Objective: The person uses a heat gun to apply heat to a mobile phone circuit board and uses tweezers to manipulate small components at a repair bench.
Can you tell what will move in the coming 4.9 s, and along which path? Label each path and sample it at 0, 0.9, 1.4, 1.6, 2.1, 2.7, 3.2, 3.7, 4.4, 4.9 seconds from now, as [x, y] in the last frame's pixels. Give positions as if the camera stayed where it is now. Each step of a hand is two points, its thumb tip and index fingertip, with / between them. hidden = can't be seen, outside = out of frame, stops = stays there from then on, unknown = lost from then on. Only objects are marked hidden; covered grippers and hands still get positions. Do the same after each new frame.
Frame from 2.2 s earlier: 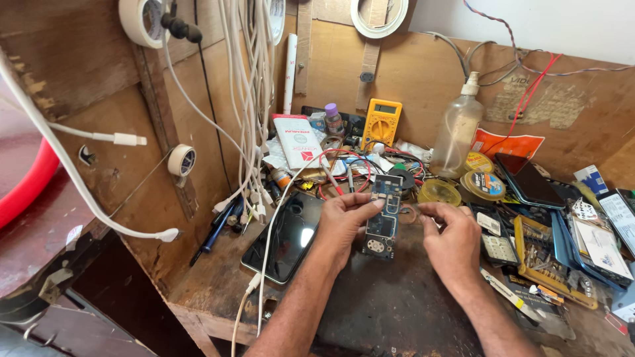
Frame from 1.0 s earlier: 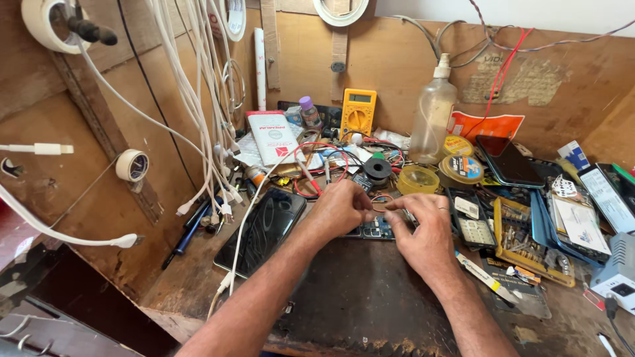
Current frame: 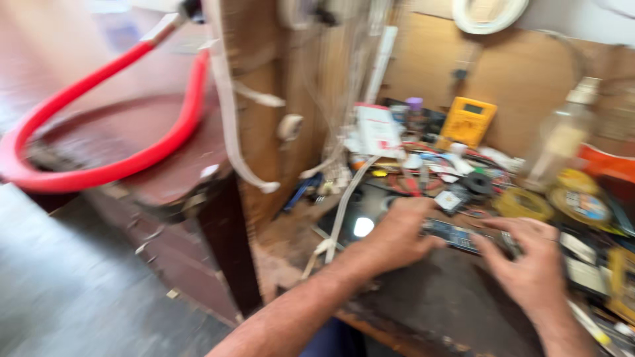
blue phone circuit board: [451, 235] [447, 195] stops
black heat gun with red hose: [190, 8] [190, 8] [292, 13] [286, 34] [255, 27] [234, 63] [201, 41] [179, 10] [179, 3] hidden
left hand: [442, 244]/[437, 210] [292, 135]/[301, 123] [309, 65]/[297, 44] [289, 88]/[274, 60] [262, 88]/[245, 63] [227, 103]/[225, 87] [192, 75]/[182, 60] [170, 52]/[159, 35] [167, 31]/[157, 12] outside
right hand: [477, 242]/[487, 225] [304, 179]/[293, 137] [321, 74]/[353, 54] [332, 77]/[359, 45] [319, 89]/[335, 68] [327, 119]/[331, 112] [295, 66]/[303, 52] [284, 30]/[284, 8] [294, 10]/[290, 3] [270, 3]/outside

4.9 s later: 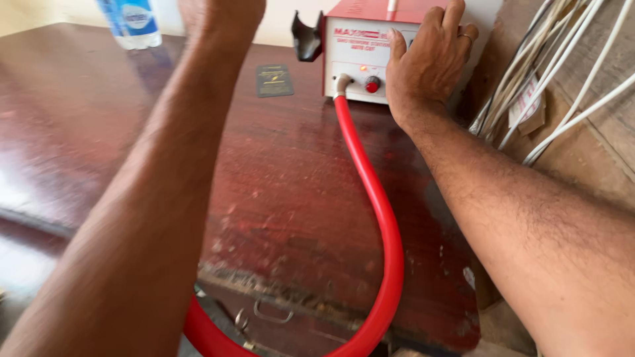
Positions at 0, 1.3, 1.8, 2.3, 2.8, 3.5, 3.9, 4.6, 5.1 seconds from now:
blue phone circuit board: [631, 255] [631, 255] [631, 255] [631, 255] [554, 270] [561, 268] [565, 289] [571, 295] [574, 276]
black heat gun with red hose: hidden [612, 211] [586, 168] [586, 178] [582, 186] [584, 190] [593, 208] [612, 207] [613, 198]
left hand: outside [531, 235]/[573, 197] [604, 214]/[557, 171] [608, 167]/[577, 151] [611, 148]/[590, 160] [610, 150]/[592, 168] [609, 169]/[592, 188] [630, 167]/[613, 187] [631, 161]/[611, 181]
right hand: [390, 35]/[430, 22] [528, 220]/[550, 175] [555, 174]/[573, 142] [584, 194]/[599, 166] [543, 287]/[548, 249] [557, 273]/[563, 246] [542, 264]/[553, 227] [547, 267]/[547, 211] [583, 290]/[583, 247]

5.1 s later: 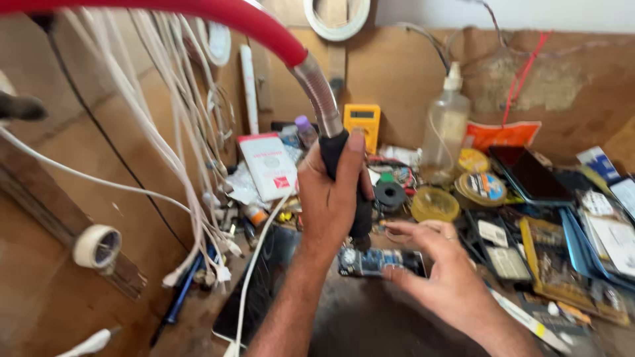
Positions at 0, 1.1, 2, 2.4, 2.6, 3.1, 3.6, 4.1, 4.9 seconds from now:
blue phone circuit board: [379, 263] [387, 249] stops
black heat gun with red hose: [347, 184] [372, 154] [379, 175] [373, 176] [373, 177] [362, 172] [373, 176] [363, 170] [367, 171]
left hand: [357, 141]/[360, 164] [398, 102]/[391, 127] [401, 129]/[393, 154] [396, 130]/[389, 155] [401, 132]/[392, 155] [387, 125]/[379, 152] [398, 129]/[389, 153] [385, 124]/[378, 148] [391, 127]/[383, 146]
right hand: [389, 275]/[392, 229] [428, 233]/[431, 219] [426, 231]/[429, 220] [429, 231]/[433, 219] [435, 229]/[438, 219] [435, 229]/[439, 219] [437, 227]/[440, 218] [438, 228]/[441, 218] [443, 225]/[447, 217]

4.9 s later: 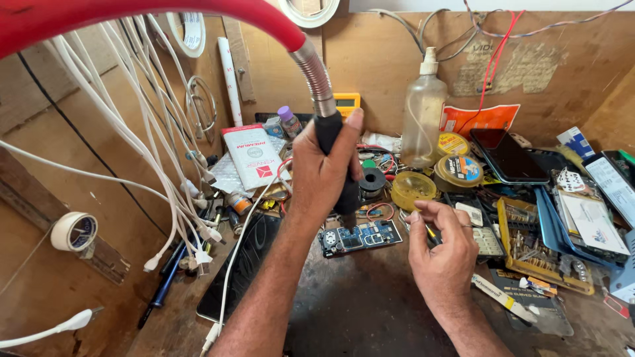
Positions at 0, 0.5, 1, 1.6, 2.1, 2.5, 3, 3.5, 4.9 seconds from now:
black heat gun with red hose: [337, 165] [347, 171] [340, 166] [344, 172] [348, 176] [348, 176] [330, 166] [335, 172] [351, 178]
left hand: [358, 120]/[352, 140] [370, 126]/[363, 145] [361, 123]/[354, 142] [368, 128]/[360, 150] [373, 133]/[363, 156] [372, 132]/[364, 156] [350, 122]/[345, 144] [356, 126]/[351, 149] [377, 136]/[370, 156]

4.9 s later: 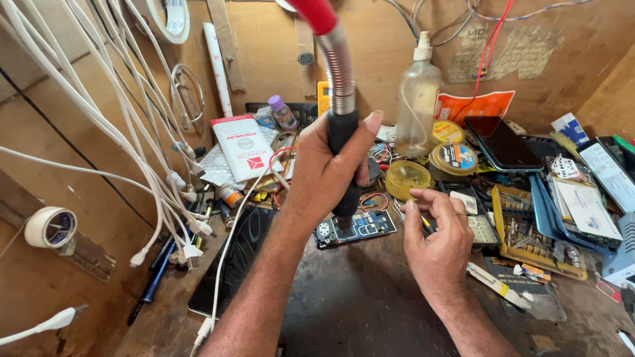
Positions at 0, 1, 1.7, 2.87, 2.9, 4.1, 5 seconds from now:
left hand: [370, 119]/[363, 142] [377, 124]/[367, 146] [374, 124]/[365, 145] [379, 128]/[369, 148] stops

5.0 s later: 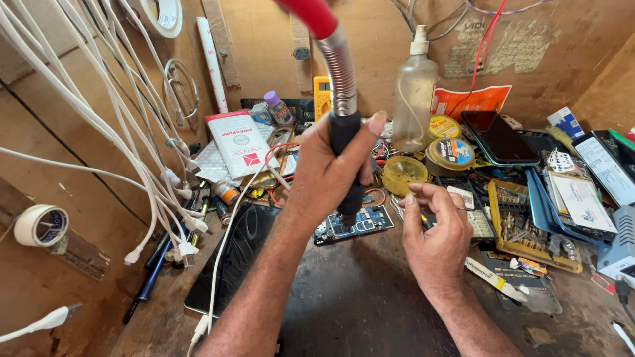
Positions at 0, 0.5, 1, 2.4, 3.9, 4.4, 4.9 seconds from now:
black heat gun with red hose: [347, 164] [341, 161] [333, 156] [333, 155] [322, 151] [329, 156] [327, 153]
left hand: [376, 120]/[368, 142] [372, 119]/[364, 138] [360, 111]/[351, 134] [354, 109]/[345, 132] [343, 104]/[335, 125] [354, 110]/[344, 132] [351, 108]/[342, 131]

